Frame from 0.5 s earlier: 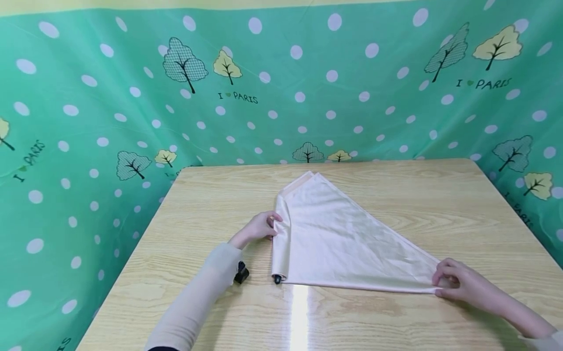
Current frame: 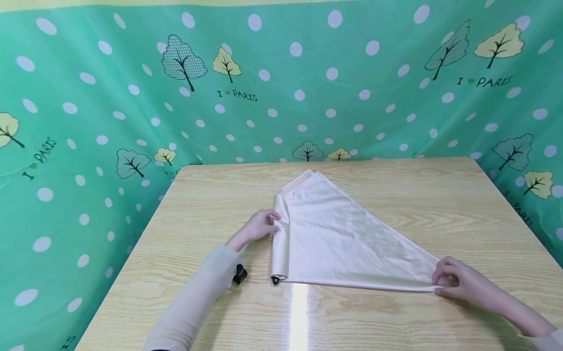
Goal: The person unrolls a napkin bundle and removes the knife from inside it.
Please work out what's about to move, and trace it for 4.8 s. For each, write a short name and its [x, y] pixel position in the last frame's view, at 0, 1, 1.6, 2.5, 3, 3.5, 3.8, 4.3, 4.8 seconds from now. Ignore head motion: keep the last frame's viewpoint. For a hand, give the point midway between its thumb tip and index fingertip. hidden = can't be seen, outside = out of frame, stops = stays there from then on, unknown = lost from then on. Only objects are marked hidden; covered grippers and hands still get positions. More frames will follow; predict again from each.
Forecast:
gold knife with dark handle: [275, 280] [275, 280] [276, 281] [273, 282] [267, 281] [265, 279] stops
left hand: [275, 226] [288, 241] [288, 244] [280, 241] [270, 238] [262, 238] [259, 239] [259, 237] [267, 244]

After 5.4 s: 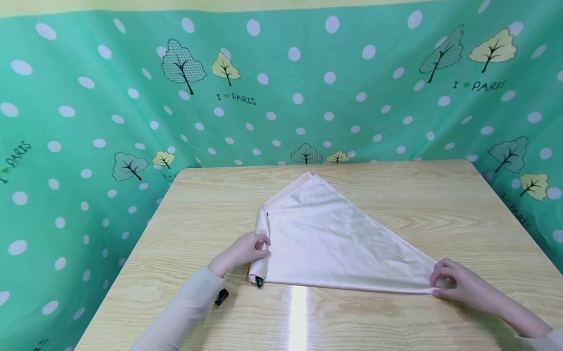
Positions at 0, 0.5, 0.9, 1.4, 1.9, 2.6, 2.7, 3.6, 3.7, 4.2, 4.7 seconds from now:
gold knife with dark handle: [259, 282] [259, 282] [256, 282] [246, 250] [245, 250] [244, 251] [244, 251] [244, 251] [244, 251] [243, 251] [237, 253]
left hand: [266, 251] [262, 250] [256, 249] [243, 243] [240, 244] [243, 248] [245, 252] [245, 258] [244, 258] [243, 259] [234, 257]

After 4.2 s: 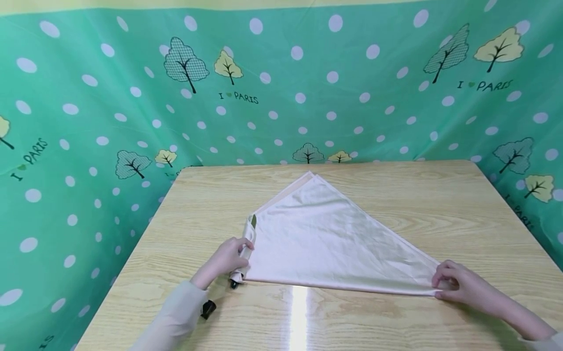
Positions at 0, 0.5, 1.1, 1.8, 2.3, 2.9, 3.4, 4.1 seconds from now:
gold knife with dark handle: [245, 251] [238, 252] [235, 250] [234, 250] [234, 250] [227, 247] [221, 249] [219, 249]
left hand: [245, 258] [235, 256] [227, 254] [235, 262] [233, 262] [223, 255] [214, 255] [208, 257]

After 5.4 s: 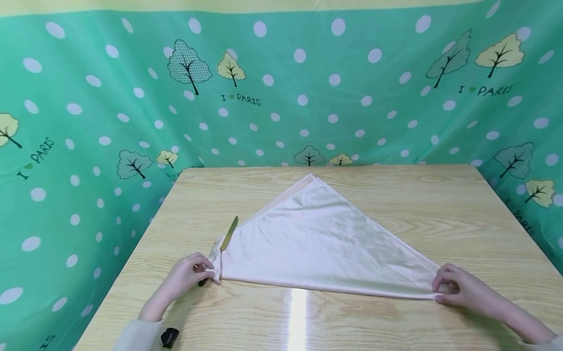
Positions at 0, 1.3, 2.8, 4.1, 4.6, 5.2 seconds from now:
gold knife with dark handle: [220, 251] [220, 251] [220, 251] [220, 247] [225, 219] [234, 203]
left hand: [208, 274] [174, 262] [204, 263] [210, 262] [214, 231] [227, 212]

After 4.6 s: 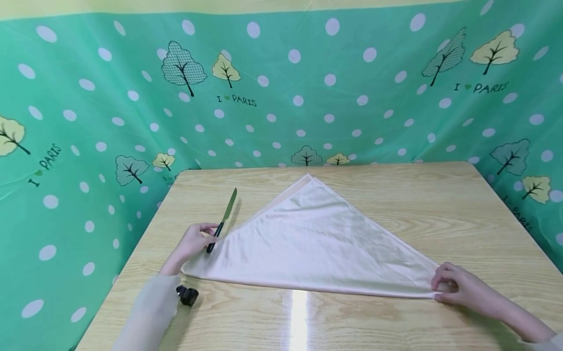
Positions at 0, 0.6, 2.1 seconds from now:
gold knife with dark handle: [223, 221] [231, 204] [240, 204]
left hand: [212, 233] [225, 214] [233, 214]

